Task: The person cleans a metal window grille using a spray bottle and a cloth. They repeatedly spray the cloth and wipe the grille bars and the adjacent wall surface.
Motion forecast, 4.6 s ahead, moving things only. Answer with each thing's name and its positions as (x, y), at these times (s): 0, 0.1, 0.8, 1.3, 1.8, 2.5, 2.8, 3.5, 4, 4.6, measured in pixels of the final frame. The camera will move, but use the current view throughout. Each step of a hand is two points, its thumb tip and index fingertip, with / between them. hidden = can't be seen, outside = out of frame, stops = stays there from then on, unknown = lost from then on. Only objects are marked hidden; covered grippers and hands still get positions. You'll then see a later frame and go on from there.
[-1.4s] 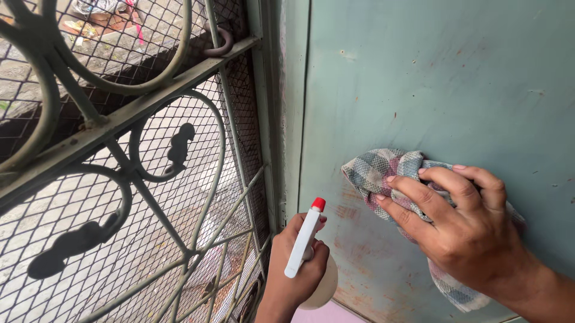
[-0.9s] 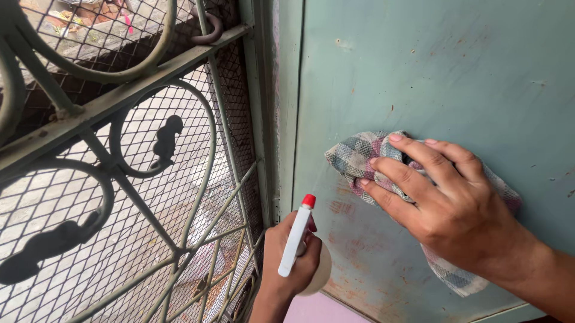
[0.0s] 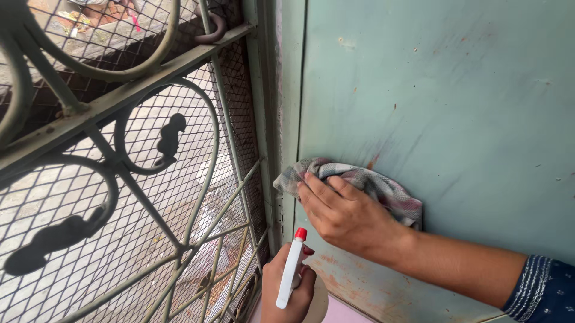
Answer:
white spray bottle with red nozzle: (296, 280) (293, 285) (285, 312) (319, 302) (327, 305) (334, 304) (326, 311) outside outside outside
checkered cloth: (355, 187) (374, 156) (394, 144) (384, 246) (418, 225) (399, 242) (395, 192) (354, 238) (384, 251) (339, 250)
left hand: (308, 268)/(309, 249) (301, 276)/(302, 247) (293, 302)/(295, 274) (329, 301)/(333, 271) (338, 302)/(339, 277) (343, 303)/(340, 275) (337, 309)/(333, 278) outside/(318, 309) outside/(313, 311) outside
right hand: (314, 203)/(305, 181) (326, 178)/(316, 161) (378, 178)/(366, 151) (353, 270)/(347, 258) (396, 238)/(378, 224) (371, 266)/(362, 253) (397, 211)/(377, 192) (336, 256)/(325, 245) (366, 269)/(351, 256) (330, 269)/(312, 262)

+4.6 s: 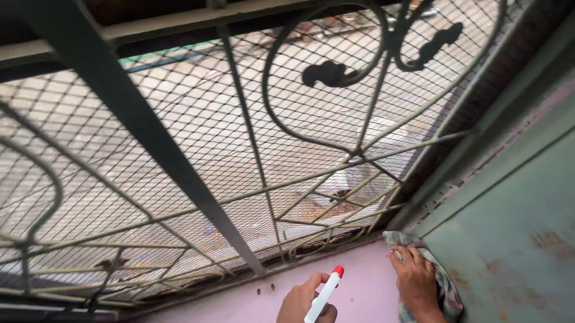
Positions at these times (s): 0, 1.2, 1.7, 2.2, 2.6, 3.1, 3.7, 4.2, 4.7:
white spray bottle with red nozzle: (322, 301) (256, 318) (227, 310) (203, 317) outside outside (263, 310) (261, 305) (265, 303)
checkered cloth: (426, 269) (378, 280) (319, 277) (231, 259) (248, 248) (287, 312) (311, 293) (283, 280) (303, 280)
left hand: (325, 309)/(332, 286) (263, 299)/(263, 277) (232, 290)/(226, 264) (212, 298)/(212, 272) (217, 305)/(219, 287) outside/(247, 304) (271, 300)/(270, 285) (268, 296)/(268, 277) (283, 300)/(267, 274)
right hand: (402, 272)/(392, 252) (384, 267)/(370, 251) (325, 256)/(307, 240) (240, 263)/(224, 249) (243, 262)/(231, 252) (293, 298)/(278, 281) (323, 277)/(317, 256) (289, 267)/(286, 245) (311, 271)/(305, 247)

